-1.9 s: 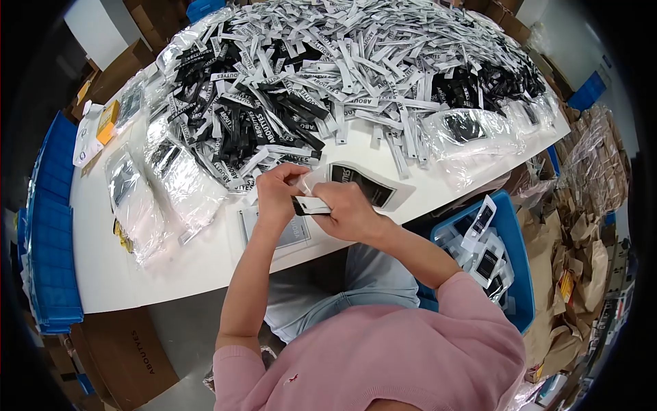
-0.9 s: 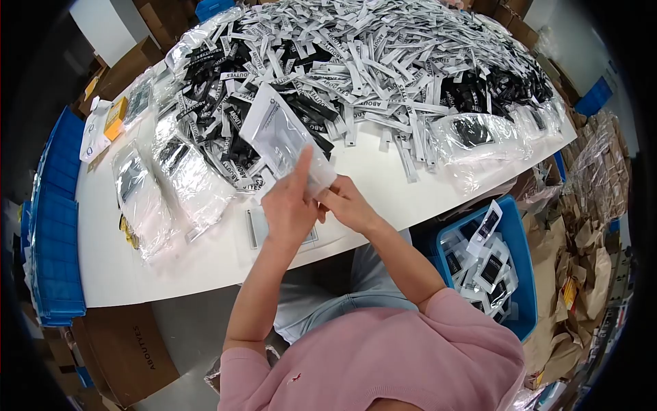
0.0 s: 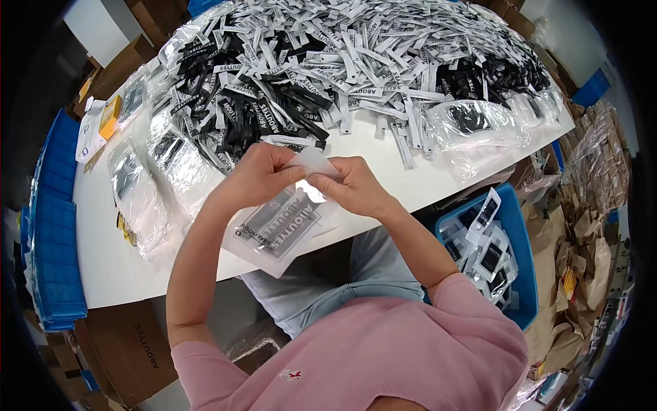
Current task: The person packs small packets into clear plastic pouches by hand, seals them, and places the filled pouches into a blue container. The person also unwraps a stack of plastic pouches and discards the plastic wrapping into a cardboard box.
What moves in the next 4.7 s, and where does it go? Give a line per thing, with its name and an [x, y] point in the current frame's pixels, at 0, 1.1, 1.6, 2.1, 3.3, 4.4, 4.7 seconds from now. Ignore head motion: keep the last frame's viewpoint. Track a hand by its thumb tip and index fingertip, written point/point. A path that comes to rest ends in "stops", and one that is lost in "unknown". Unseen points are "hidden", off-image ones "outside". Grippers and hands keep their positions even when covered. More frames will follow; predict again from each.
clear pouch with black label: hidden [285, 212] [276, 210] [279, 183] [309, 171] [268, 123] [280, 141]
small black and white packets: hidden hidden [357, 129] [342, 100] [324, 186] [286, 151] [280, 147]
left hand: [301, 175]/[293, 177] [325, 241]/[322, 207] [282, 224]/[282, 217] [279, 206]/[278, 205] [301, 201]/[310, 190] [291, 178]/[295, 141] [301, 190]/[308, 153]
right hand: [312, 182]/[314, 182] [450, 173]/[452, 170] [360, 141]/[362, 136] [330, 109]/[336, 115] [312, 210]/[315, 196] [299, 177]/[295, 176] [304, 193]/[300, 190]

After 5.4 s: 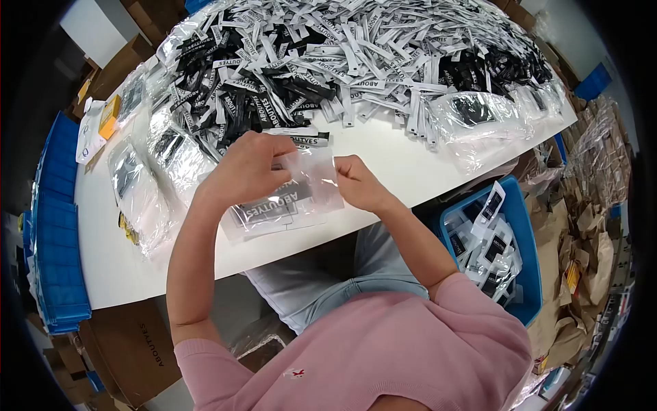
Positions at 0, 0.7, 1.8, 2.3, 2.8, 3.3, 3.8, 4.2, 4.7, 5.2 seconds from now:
clear pouch with black label: [285, 197] [317, 250] hidden hidden hidden hidden hidden hidden hidden hidden
clear pouch with black label: [261, 201] [261, 201] [289, 210] [279, 182] [293, 163] [320, 162] [343, 152] [345, 153] [323, 105] [305, 120]
small black and white packets: [273, 203] [319, 250] hidden hidden hidden hidden hidden hidden hidden hidden
small black and white packets: hidden [300, 173] [298, 186] [290, 88] [362, 153] [367, 174] [345, 176] [329, 198] [332, 151] [312, 139]
left hand: [284, 170]/[290, 160] [305, 224]/[307, 221] [303, 238]/[306, 221] [282, 208]/[280, 212] [304, 195]/[301, 175] [361, 203]/[351, 178] [338, 187]/[346, 184] [324, 182]/[325, 168] [296, 140]/[306, 104] [321, 175]/[339, 142]
right hand: [316, 184]/[307, 183] [326, 225]/[329, 220] [306, 194]/[304, 184] [298, 97]/[301, 90] [353, 155]/[359, 162] [359, 188]/[363, 182] [339, 185]/[350, 181] [334, 211]/[336, 197] [316, 168]/[331, 144] [327, 165]/[318, 162]

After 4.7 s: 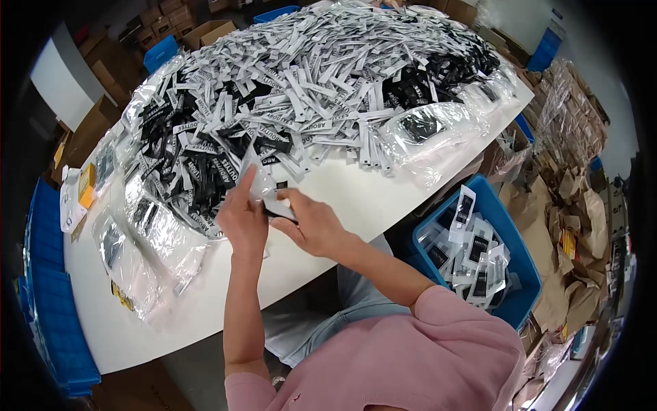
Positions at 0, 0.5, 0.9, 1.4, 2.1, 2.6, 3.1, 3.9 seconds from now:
clear pouch with black label: [257, 177] [249, 189] [253, 197] [272, 233] [279, 266] [399, 240] hidden hidden
small black and white packets: [279, 210] [262, 200] [251, 203] [263, 252] [272, 279] [395, 246] hidden hidden
left hand: [253, 200]/[254, 167] [282, 227]/[290, 195] [280, 236]/[277, 199] [253, 235]/[268, 195] [263, 238]/[260, 240] [236, 218]/[227, 212] [234, 197]/[211, 179] [233, 200]/[211, 182]
right hand: [273, 223]/[284, 197] [286, 217]/[278, 214] [285, 234]/[279, 236] [285, 233]/[276, 232] [296, 248]/[299, 245] [424, 204]/[420, 209] [487, 172]/[496, 160] [348, 91]/[370, 84]

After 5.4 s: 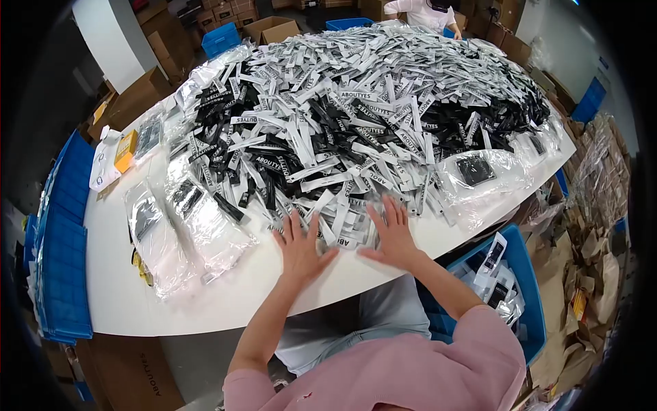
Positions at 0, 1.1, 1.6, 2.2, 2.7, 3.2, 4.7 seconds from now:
heap of black and white packets: [349, 123] [317, 129] [314, 133] [326, 127] [350, 137] stops
stack of clear pouches: [157, 236] [157, 236] [159, 237] [178, 219] [327, 257] [301, 254] [288, 253]
clear plastic wrapping: [157, 236] [157, 236] [159, 237] [178, 219] [327, 257] [301, 254] [285, 258]
left hand: [335, 250]/[314, 214] [182, 187]/[147, 172] [159, 211]/[132, 215] [156, 254]/[171, 240] [322, 283]/[320, 273] [280, 263]/[272, 244] [265, 256]/[227, 226]
right hand: [362, 251]/[371, 206] [394, 190]/[386, 165] [287, 281]/[276, 257] [292, 234]/[284, 218] [338, 244]/[333, 230] [337, 236]/[351, 204] [284, 238]/[277, 218]

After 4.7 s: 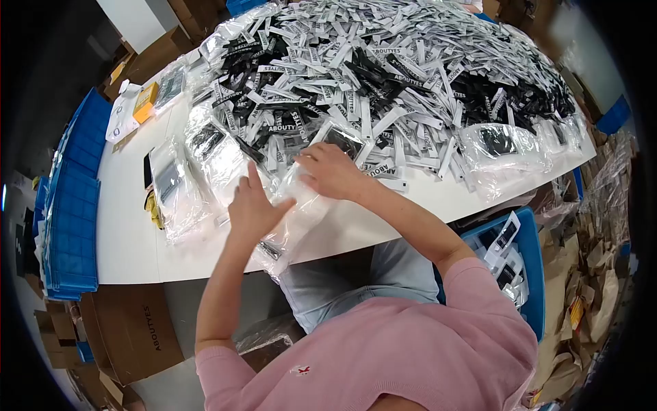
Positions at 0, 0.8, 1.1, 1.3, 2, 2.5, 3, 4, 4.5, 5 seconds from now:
stack of clear pouches: [308, 195] [294, 181] [292, 180] [298, 180] [316, 189] [313, 187] [244, 170] [346, 195] [347, 189] [347, 189]
clear plastic wrapping: [304, 200] [262, 189] [261, 194] [265, 187] [309, 198] [310, 181] [403, 114] [458, 136] [279, 262] [222, 305]
left hand: [284, 195]/[249, 163] [206, 139]/[208, 136] [198, 143]/[201, 140] [189, 135]/[193, 119] [315, 180]/[298, 170] [297, 200]/[303, 179] [203, 182]/[214, 158] [400, 195]/[386, 164] [261, 250]/[285, 219] [223, 289]/[218, 280]
right hand: [305, 179]/[300, 159] [328, 212]/[329, 207] [339, 211]/[337, 201] [330, 214]/[322, 206] [341, 211]/[346, 187] [309, 95]/[309, 89] [469, 74]/[458, 75] [530, 109]/[513, 98] [278, 241]/[269, 231] [238, 312]/[215, 277]

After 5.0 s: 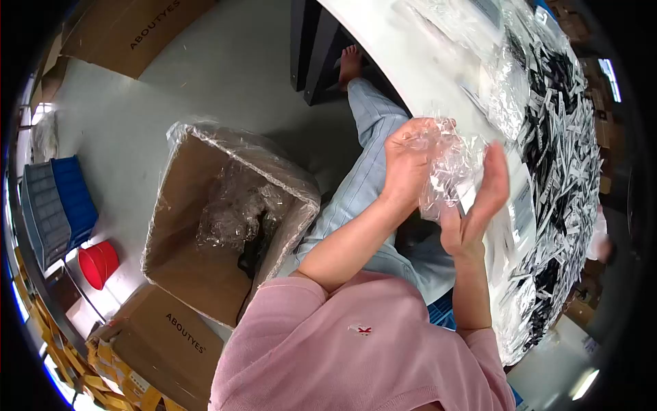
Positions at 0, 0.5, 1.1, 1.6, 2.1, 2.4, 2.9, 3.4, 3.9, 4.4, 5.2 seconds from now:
clear pouch with black label: hidden hidden [511, 208] [511, 208] [511, 208] [511, 208] [513, 205] [529, 226] [535, 226] [529, 245] [551, 203]
small black and white packets: hidden hidden hidden hidden hidden [556, 227] [558, 239] [526, 287] [531, 273] [530, 260] [543, 237]
clear plastic wrapping: [447, 164] [424, 196] [255, 198] hidden hidden hidden hidden hidden hidden hidden hidden
left hand: [443, 142]/[446, 126] [433, 185]/[432, 172] [296, 189]/[284, 175] [277, 197]/[271, 193] [374, 213]/[372, 207] [510, 265]/[527, 258] [518, 235]/[527, 226] [537, 243]/[547, 249] [526, 264]/[528, 258] [526, 238]/[537, 229] [544, 222]/[565, 226]
right hand: [449, 198]/[499, 153] [418, 227]/[448, 172] [440, 241]/[439, 222] [453, 258]/[454, 246] [555, 225]/[556, 223] [554, 223]/[549, 228] [556, 234]/[551, 234] [529, 277]/[518, 277] [532, 269]/[533, 266] [525, 264]/[534, 264] [543, 248]/[540, 235]

